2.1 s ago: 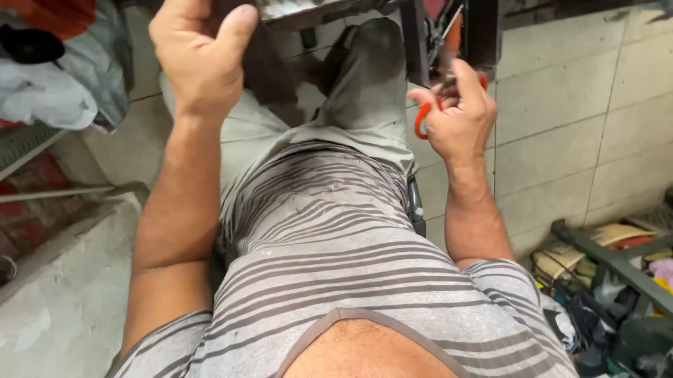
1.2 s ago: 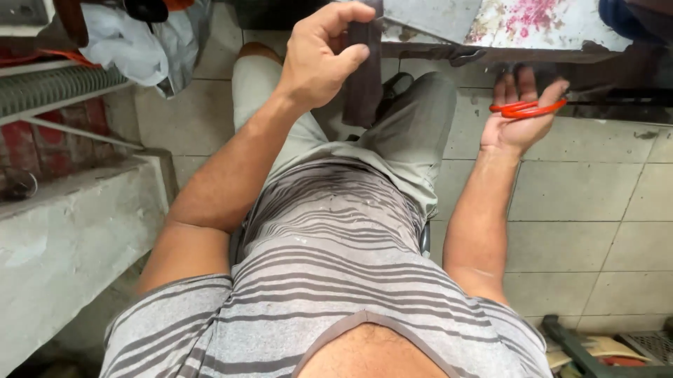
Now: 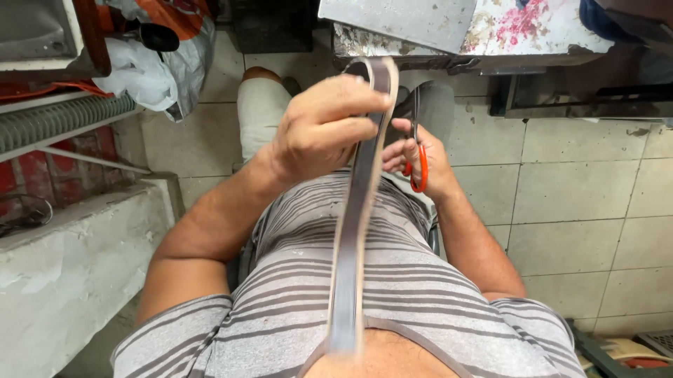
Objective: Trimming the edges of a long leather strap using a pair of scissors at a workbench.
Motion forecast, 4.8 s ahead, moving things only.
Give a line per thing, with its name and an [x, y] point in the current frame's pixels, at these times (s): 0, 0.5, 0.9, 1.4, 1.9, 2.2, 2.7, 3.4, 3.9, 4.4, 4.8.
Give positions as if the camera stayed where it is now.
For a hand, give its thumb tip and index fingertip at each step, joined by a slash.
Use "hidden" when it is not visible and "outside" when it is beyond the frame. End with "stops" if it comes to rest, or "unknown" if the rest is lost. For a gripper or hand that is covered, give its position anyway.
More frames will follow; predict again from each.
orange-handled scissors: [416, 147] [441, 126] [447, 96] [450, 64] [481, 67] [463, 70] [451, 59] [446, 53] [444, 64] stops
long brown leather strap: [363, 178] [406, 59] [400, 37] [397, 29] [403, 11] [401, 25] [400, 29] [402, 28] outside outside outside
right hand: [409, 144]/[395, 123] [404, 141]/[417, 109] [422, 100]/[423, 88] [424, 57]/[444, 25] [447, 81]/[482, 68] [454, 90]/[470, 61] [435, 82]/[461, 54] [437, 76]/[457, 51] [437, 83]/[458, 70] [434, 84]/[461, 71] [431, 82]/[461, 69]

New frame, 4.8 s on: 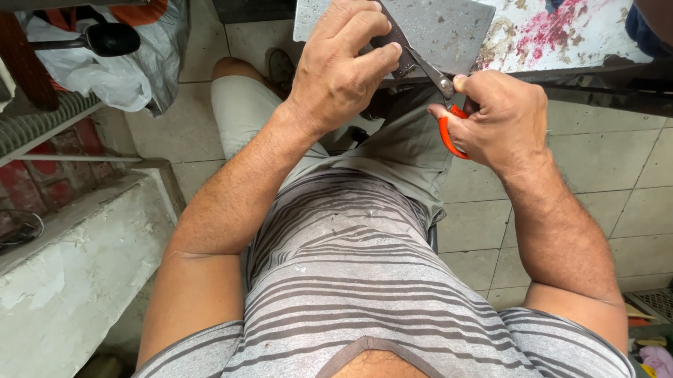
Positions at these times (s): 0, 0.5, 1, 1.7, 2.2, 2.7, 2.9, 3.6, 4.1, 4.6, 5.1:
orange-handled scissors: [447, 88] [442, 86] [439, 83] [444, 86] [443, 83] [504, 80] [482, 49] [459, 118] [458, 127] [451, 125] [443, 108]
long brown leather strap: [393, 36] [393, 36] [395, 37] [396, 34] [391, 28] [385, 28] [400, 57] [379, 66] [393, 68] stops
grey rectangular slab: [415, 24] [415, 24] [415, 24] [415, 24] [415, 24] [415, 24] [415, 24] [360, 48] [366, 49] stops
left hand: [396, 39]/[387, 53] [399, 41]/[386, 56] [400, 41]/[388, 53] [409, 51]/[389, 48] [402, 65]/[386, 46] [382, 49]/[378, 50] [372, 60]/[380, 46] [391, 87]/[387, 83] [399, 105]/[396, 83] [387, 109]/[396, 84] [378, 115]/[396, 84]
right hand: [433, 108]/[469, 99] [422, 108]/[465, 98] [419, 106]/[463, 94] [427, 110]/[469, 88] [418, 109]/[465, 85] [499, 97]/[507, 74] [455, 74]/[498, 34] [453, 135]/[473, 110] [460, 146]/[473, 126] [451, 145]/[460, 129] [445, 128]/[457, 116]

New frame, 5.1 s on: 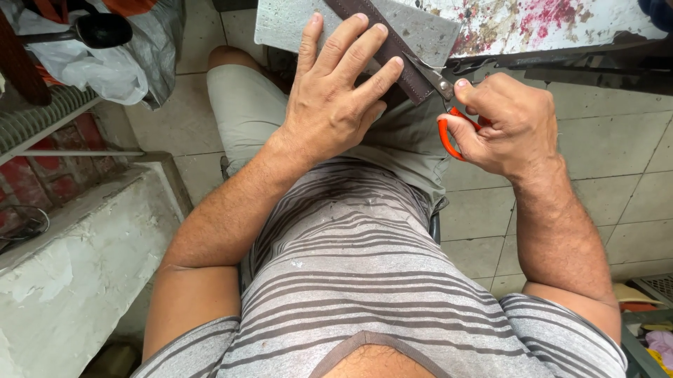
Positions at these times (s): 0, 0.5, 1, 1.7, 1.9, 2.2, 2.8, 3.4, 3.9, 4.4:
left hand: [377, 99]/[395, 65] [379, 104]/[398, 67] [379, 102]/[402, 72] [383, 93]/[402, 71] [379, 94]/[402, 71] [379, 96]/[403, 71] [376, 107]/[404, 74] [373, 99]/[395, 68] [360, 104]/[392, 67] [364, 108]/[393, 68]

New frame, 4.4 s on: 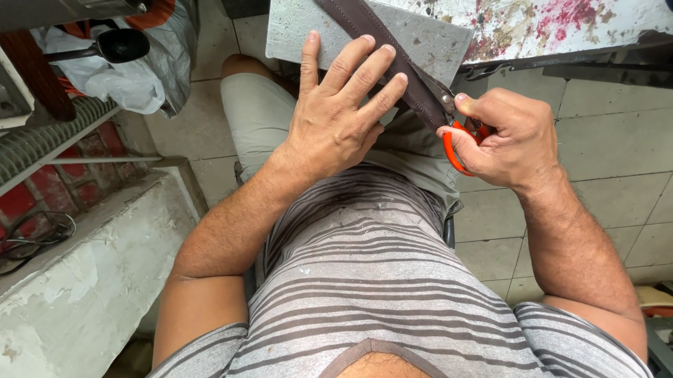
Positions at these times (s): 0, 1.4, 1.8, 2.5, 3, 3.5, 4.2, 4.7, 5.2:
left hand: [374, 118]/[402, 80] [370, 125]/[405, 80] [373, 128]/[407, 82] [369, 128]/[404, 81] [368, 129]/[405, 82] [369, 130]/[406, 82] [374, 136]/[408, 87] [369, 135]/[408, 90] [368, 137]/[408, 89]

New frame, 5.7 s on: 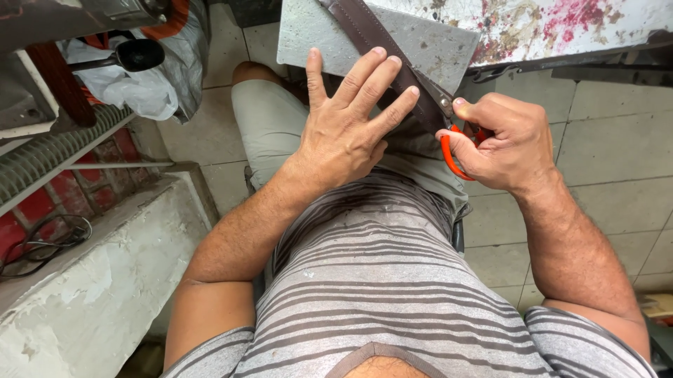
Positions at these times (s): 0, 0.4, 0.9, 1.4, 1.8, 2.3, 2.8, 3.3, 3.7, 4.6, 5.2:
long brown leather strap: [403, 76] [396, 60] [402, 74] [403, 70] [404, 73] [401, 68] stops
left hand: [375, 140]/[415, 92] [385, 152]/[420, 101] [374, 134]/[410, 86] [372, 137]/[409, 85] [376, 140]/[411, 88] [369, 132]/[405, 81] [368, 136]/[406, 81] [372, 144]/[408, 85] [369, 135]/[404, 82] stops

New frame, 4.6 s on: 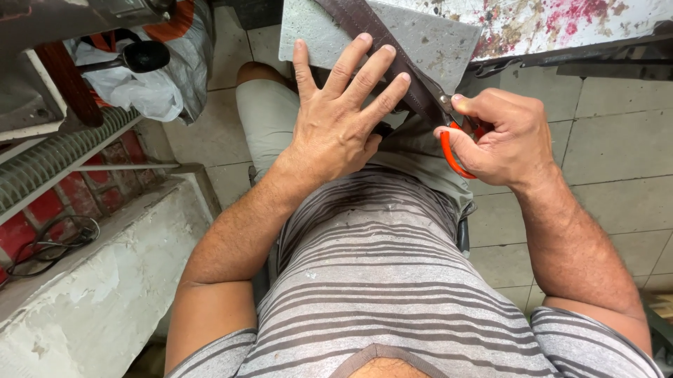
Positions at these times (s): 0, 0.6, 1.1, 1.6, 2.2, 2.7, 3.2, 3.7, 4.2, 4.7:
orange-handled scissors: [445, 103] [442, 99] [460, 113] [458, 114] [457, 110] [455, 107] [453, 105] [451, 96] stops
left hand: [368, 135]/[405, 78] [368, 135]/[406, 78] [390, 146]/[426, 91] [376, 131]/[417, 76] [375, 138]/[418, 76] [376, 138]/[419, 76] [376, 139]/[419, 77] [377, 140]/[420, 78] [372, 135]/[408, 71] [369, 134]/[409, 72]
right hand: [444, 127]/[458, 115] [443, 122]/[455, 112] [458, 133]/[473, 125] [457, 135]/[471, 121] [456, 132]/[471, 123] [453, 130]/[469, 120] [454, 126]/[467, 116] [450, 120]/[463, 107] [452, 123]/[466, 114] [448, 121]/[460, 112]

